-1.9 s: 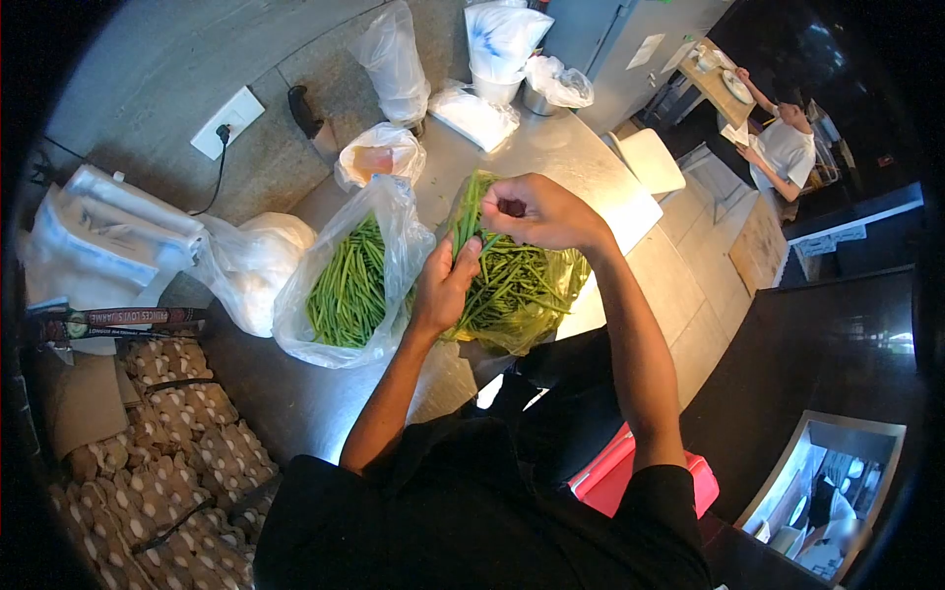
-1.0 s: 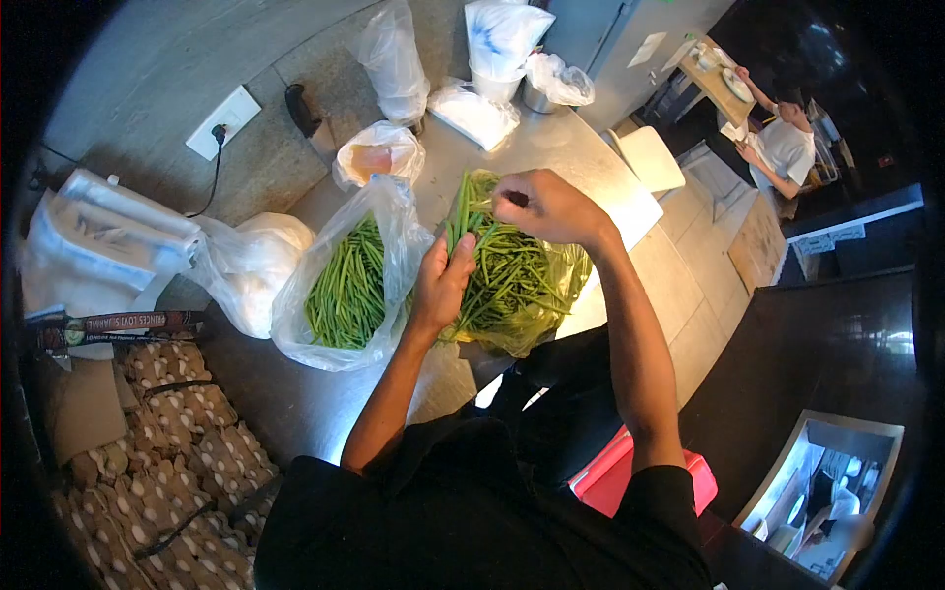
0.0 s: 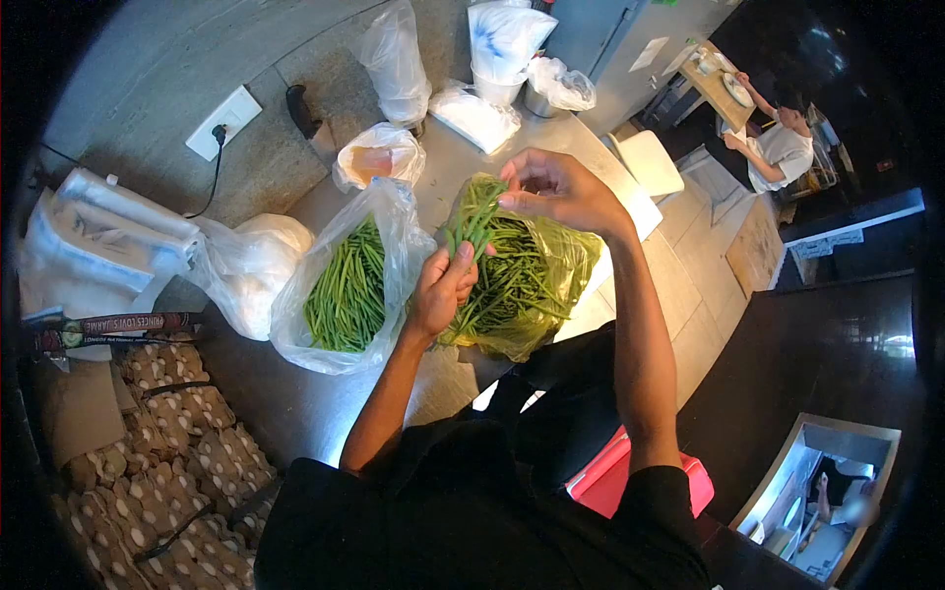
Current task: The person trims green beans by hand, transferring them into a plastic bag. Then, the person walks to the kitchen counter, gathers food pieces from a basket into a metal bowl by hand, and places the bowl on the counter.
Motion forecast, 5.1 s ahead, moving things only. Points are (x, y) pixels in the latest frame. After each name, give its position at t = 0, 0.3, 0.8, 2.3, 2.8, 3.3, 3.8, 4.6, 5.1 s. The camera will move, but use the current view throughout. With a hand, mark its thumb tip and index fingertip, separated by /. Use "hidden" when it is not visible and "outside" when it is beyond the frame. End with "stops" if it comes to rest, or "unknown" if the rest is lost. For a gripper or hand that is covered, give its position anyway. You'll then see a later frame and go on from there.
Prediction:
bunch of green beans: (468, 239) (470, 240) (470, 240) (477, 258) (478, 257) (472, 259) (473, 262) (471, 251) (462, 263)
left hand: (466, 239)/(490, 249) (471, 240)/(494, 253) (472, 234)/(492, 246) (486, 249)/(494, 267) (486, 248)/(484, 263) (483, 258)/(488, 273) (480, 260)/(487, 267) (467, 238)/(479, 256) (439, 223)/(471, 249)
right hand: (503, 195)/(515, 189) (504, 195)/(515, 192) (506, 193)/(519, 197) (483, 237)/(491, 224) (481, 236)/(494, 229) (492, 233)/(495, 222) (474, 250)/(480, 241) (466, 206)/(474, 209) (483, 271)/(459, 232)

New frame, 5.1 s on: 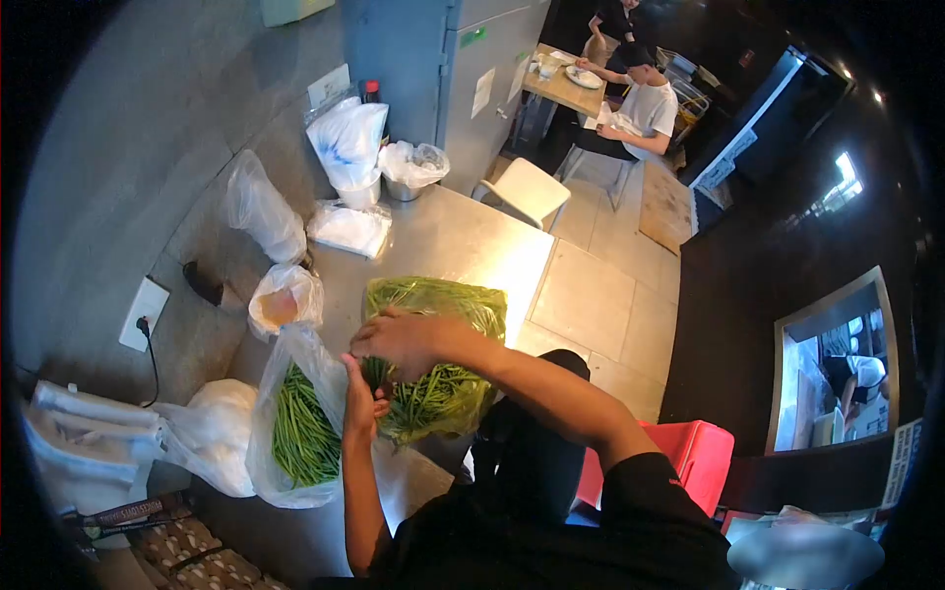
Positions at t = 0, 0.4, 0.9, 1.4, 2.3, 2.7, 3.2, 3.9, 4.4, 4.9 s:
bunch of green beans: (376, 375) (373, 395) (370, 354) (366, 333) (322, 341) (320, 340) (290, 346) (340, 354) (273, 391) (255, 412)
left hand: (343, 350)/(382, 358) (351, 352)/(379, 351) (306, 358)/(361, 345) (346, 329)/(385, 307) (312, 324)/(330, 310) (311, 326)/(329, 312) (280, 332)/(298, 323) (365, 337)/(368, 341) (296, 381)/(292, 379) (271, 393)/(270, 390)
right hand: (396, 375)/(363, 350) (387, 391)/(387, 380) (391, 365)/(408, 358) (366, 348)/(384, 364) (363, 337)/(368, 345) (356, 334)/(351, 339) (365, 327)/(367, 329) (366, 325)/(371, 324) (407, 326)/(402, 324) (405, 337)/(395, 322)

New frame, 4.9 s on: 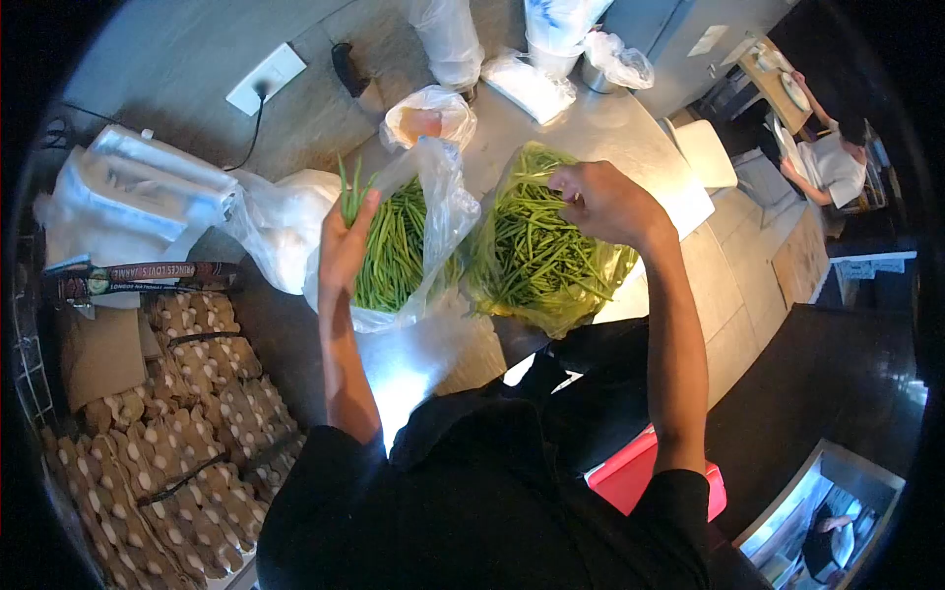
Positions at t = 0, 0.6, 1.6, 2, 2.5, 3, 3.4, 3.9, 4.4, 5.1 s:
bunch of green beans: (351, 206) (482, 196) (497, 197) (487, 195) (490, 189) (487, 189) (507, 207) (497, 197) (510, 192) (509, 188)
left hand: (380, 193)/(380, 191) (496, 182)/(506, 197) (516, 195)/(515, 188) (530, 185)/(522, 167) (514, 181)/(507, 172) (511, 182)/(497, 164) (533, 202)/(529, 190) (516, 186)/(515, 183) (520, 191)/(525, 185) (527, 186)/(527, 180)
right hand: (560, 206)/(557, 186) (538, 163)/(542, 152) (561, 181)/(559, 168) (547, 180)/(552, 180) (522, 198)/(531, 185) (565, 166)/(571, 166) (556, 175)/(560, 166) (552, 184)/(557, 171) (550, 188)/(558, 169) (538, 177)/(556, 174)

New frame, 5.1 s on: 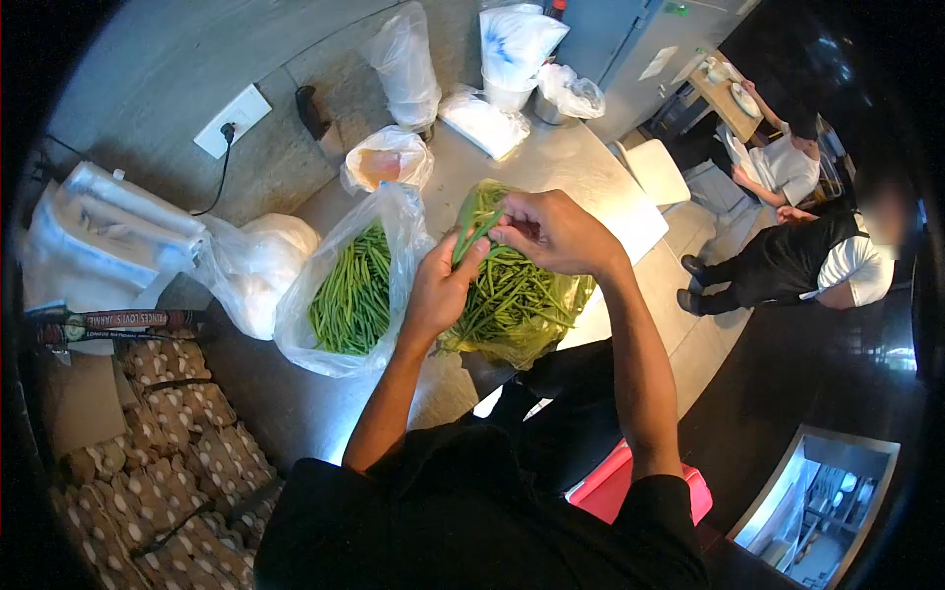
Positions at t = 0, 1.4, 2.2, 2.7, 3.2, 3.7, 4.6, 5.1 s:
bunch of green beans: (468, 240) (458, 243) (452, 248) (466, 239) (471, 244) (478, 246) (342, 291) hidden
left hand: (486, 238)/(485, 230) (474, 239)/(473, 233) (469, 243)/(469, 256) (479, 236)/(486, 240) (481, 240)/(486, 255) (488, 243)/(495, 253) (374, 297)/(327, 270) (379, 296)/(330, 267)
right hand: (496, 230)/(512, 225) (492, 203)/(502, 199) (485, 242)/(487, 230) (502, 221)/(503, 217) (497, 210)/(501, 195) (494, 208)/(504, 204) (478, 257)/(491, 243) (462, 239)/(473, 235)

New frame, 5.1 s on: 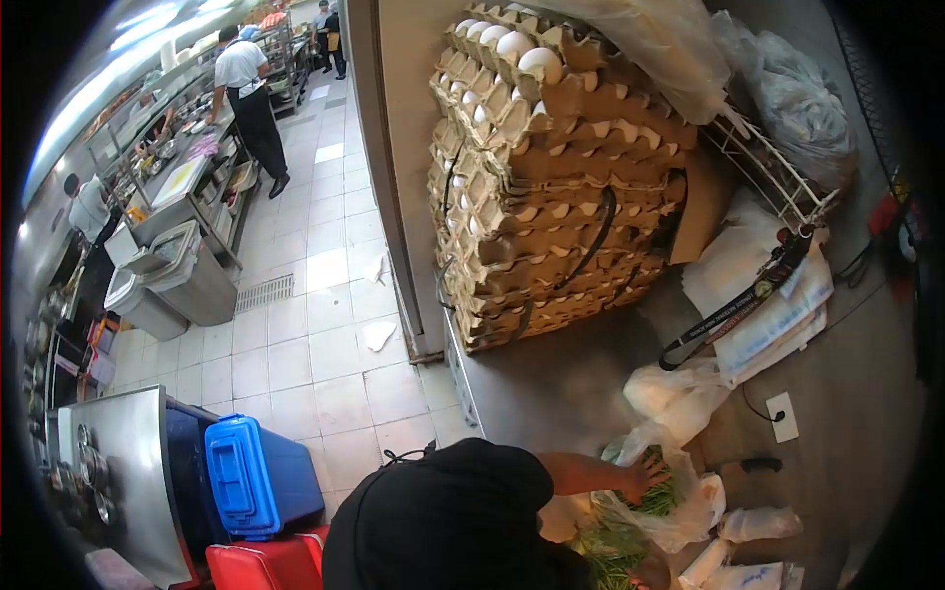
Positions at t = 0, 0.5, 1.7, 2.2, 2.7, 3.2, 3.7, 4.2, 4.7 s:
left hand: (641, 503)/(670, 470) (636, 508)/(635, 505) (243, 238)/(245, 242) (256, 261)/(258, 270) (258, 163)/(267, 171) (258, 144)/(262, 150) (253, 127)/(252, 133) (246, 131)/(246, 137) (255, 135)/(257, 139)
right hand: (644, 556)/(644, 564) (747, 524)/(730, 526) (291, 304)/(309, 297) (295, 219)/(299, 224) (271, 141)/(271, 147) (257, 134)/(257, 136) (254, 122)/(253, 126) (249, 129)/(252, 132) (274, 129)/(275, 132)

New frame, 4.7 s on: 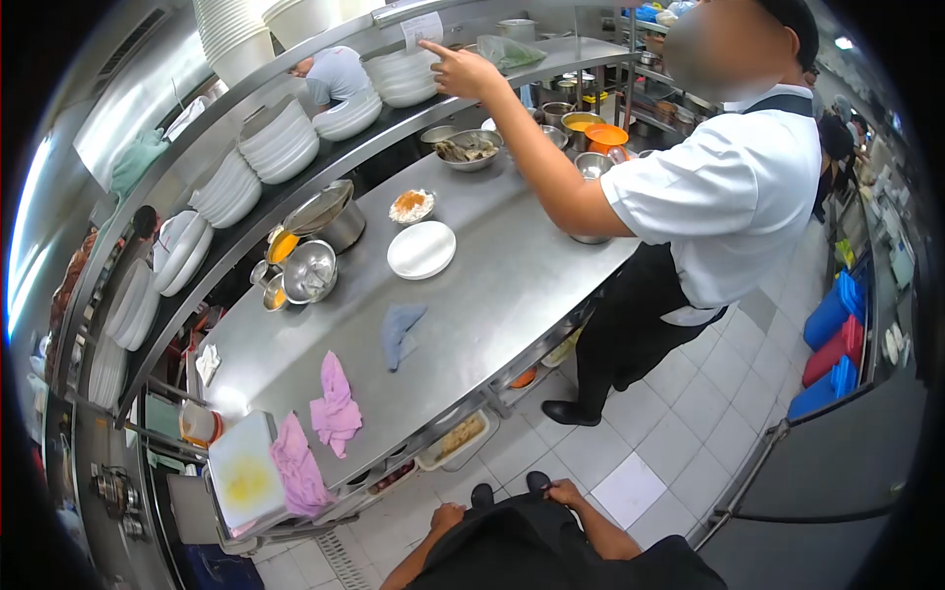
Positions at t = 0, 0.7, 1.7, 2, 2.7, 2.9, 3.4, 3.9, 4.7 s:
left hand: (464, 503)/(461, 508) (468, 495)/(465, 500) (472, 492)/(467, 497) (466, 490)/(464, 495) (466, 493)/(463, 497) (466, 494)/(464, 497) (467, 495)/(465, 499) (468, 493)/(466, 497) (486, 483)/(489, 487)
right hand: (541, 490)/(543, 487) (552, 477)/(561, 480) (554, 469)/(561, 472) stops

